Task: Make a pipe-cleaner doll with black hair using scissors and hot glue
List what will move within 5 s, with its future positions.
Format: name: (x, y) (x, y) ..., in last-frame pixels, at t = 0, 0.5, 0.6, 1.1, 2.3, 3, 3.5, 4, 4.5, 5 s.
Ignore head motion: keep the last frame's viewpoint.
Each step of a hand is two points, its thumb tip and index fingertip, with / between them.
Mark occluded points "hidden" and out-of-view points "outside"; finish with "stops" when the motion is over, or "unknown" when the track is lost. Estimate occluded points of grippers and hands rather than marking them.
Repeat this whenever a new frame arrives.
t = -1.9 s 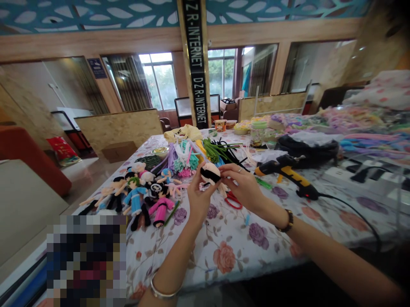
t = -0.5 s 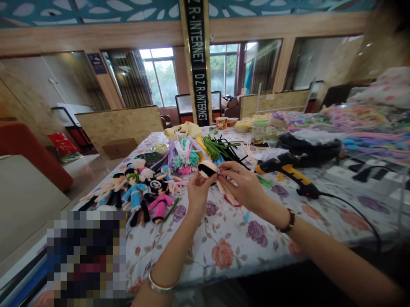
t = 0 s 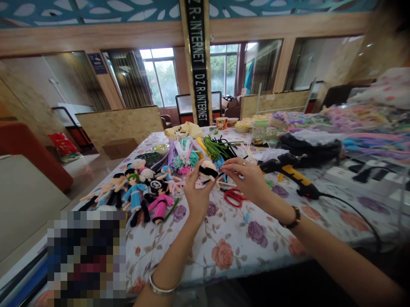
peach pipe-cleaner doll with black hair: (208, 172) (212, 171) (212, 172) (215, 173) (213, 174) (213, 172) (217, 173) stops
left hand: (215, 178)/(201, 161) (216, 179)/(209, 163) (216, 179)/(209, 163) (220, 180)/(213, 162) (219, 180)/(212, 164) (217, 178)/(208, 160) (224, 182)/(211, 158) (220, 179)/(213, 159) stops
right hand: (224, 171)/(220, 174) (221, 175)/(220, 173) (220, 174)/(220, 173) (221, 174)/(222, 174) (220, 171)/(220, 175) (221, 176)/(220, 175) (223, 175)/(223, 173) (224, 175)/(216, 166) stops

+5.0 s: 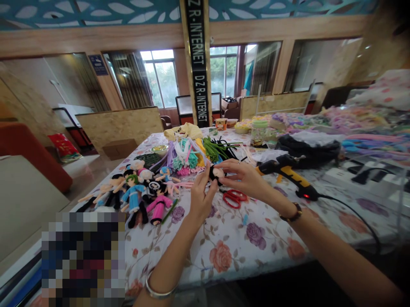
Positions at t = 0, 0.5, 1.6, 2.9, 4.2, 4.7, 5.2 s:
peach pipe-cleaner doll with black hair: (216, 174) (215, 175) (216, 175) (218, 172) (209, 175) (205, 174) (205, 175)
red-handled scissors: (233, 198) (233, 198) (233, 198) (233, 198) (231, 196) (230, 181) (232, 180)
left hand: (215, 180)/(210, 161) (214, 180)/(210, 162) (216, 181)/(211, 162) (222, 184)/(213, 161) (216, 178)/(204, 166) (212, 175)/(202, 163) (214, 178)/(209, 167)
right hand: (221, 180)/(212, 169) (220, 182)/(211, 169) (221, 184)/(212, 170) (222, 174)/(217, 164) (233, 199)/(235, 197) (229, 181)/(229, 180) (226, 181)/(236, 176)

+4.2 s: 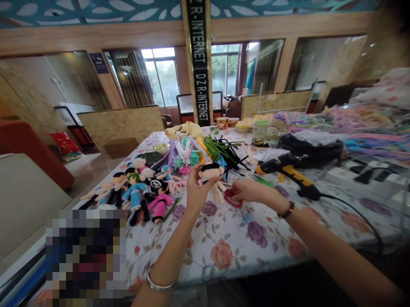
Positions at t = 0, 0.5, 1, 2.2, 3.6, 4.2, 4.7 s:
red-handled scissors: (232, 195) (231, 180) (234, 178) (228, 184) (229, 185) (228, 185) (231, 180)
left hand: (218, 177)/(205, 165) (213, 174)/(204, 161) (216, 177)/(210, 166) (205, 175)/(202, 171) (198, 180)/(205, 172) stops
right hand: (235, 198)/(237, 196) (230, 180)/(231, 179) (228, 180)/(238, 175) (218, 185)/(232, 183) (216, 187)/(230, 187) (215, 187)/(231, 186) (219, 180)/(231, 181)

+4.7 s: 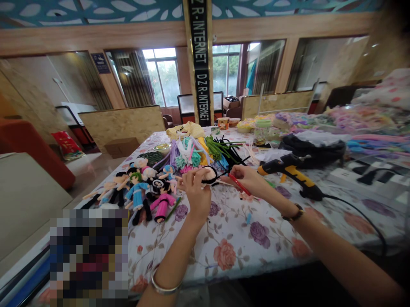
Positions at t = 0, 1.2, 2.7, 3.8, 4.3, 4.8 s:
peach pipe-cleaner doll with black hair: (208, 176) (208, 176) (205, 173) (204, 173) (209, 176) (215, 180)
red-handled scissors: (234, 180) (230, 185) (237, 190) (233, 180) (232, 177) (234, 176)
left hand: (201, 181)/(208, 172) (202, 180)/(208, 172) (211, 176)/(203, 168) (213, 175)/(201, 166) (215, 178)/(209, 170) (217, 182)/(218, 172)
right hand: (221, 180)/(234, 181) (218, 187)/(233, 186) (234, 190)/(242, 199) (230, 179)/(234, 180) (220, 177)/(226, 173) (222, 178)/(230, 170)

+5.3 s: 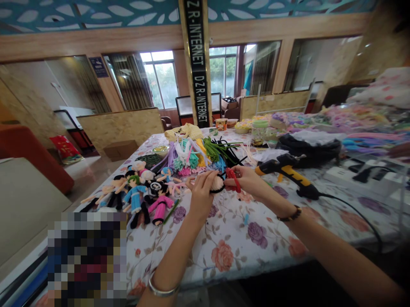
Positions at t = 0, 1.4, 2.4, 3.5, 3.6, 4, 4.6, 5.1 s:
peach pipe-cleaner doll with black hair: (215, 183) (208, 176) stops
left hand: (208, 186)/(218, 172) (217, 182)/(205, 167) (216, 181)/(206, 168) (213, 180)/(208, 168) stops
right hand: (224, 184)/(227, 176) (227, 179)/(236, 176) (224, 184)/(236, 181) (222, 185)/(236, 182) stops

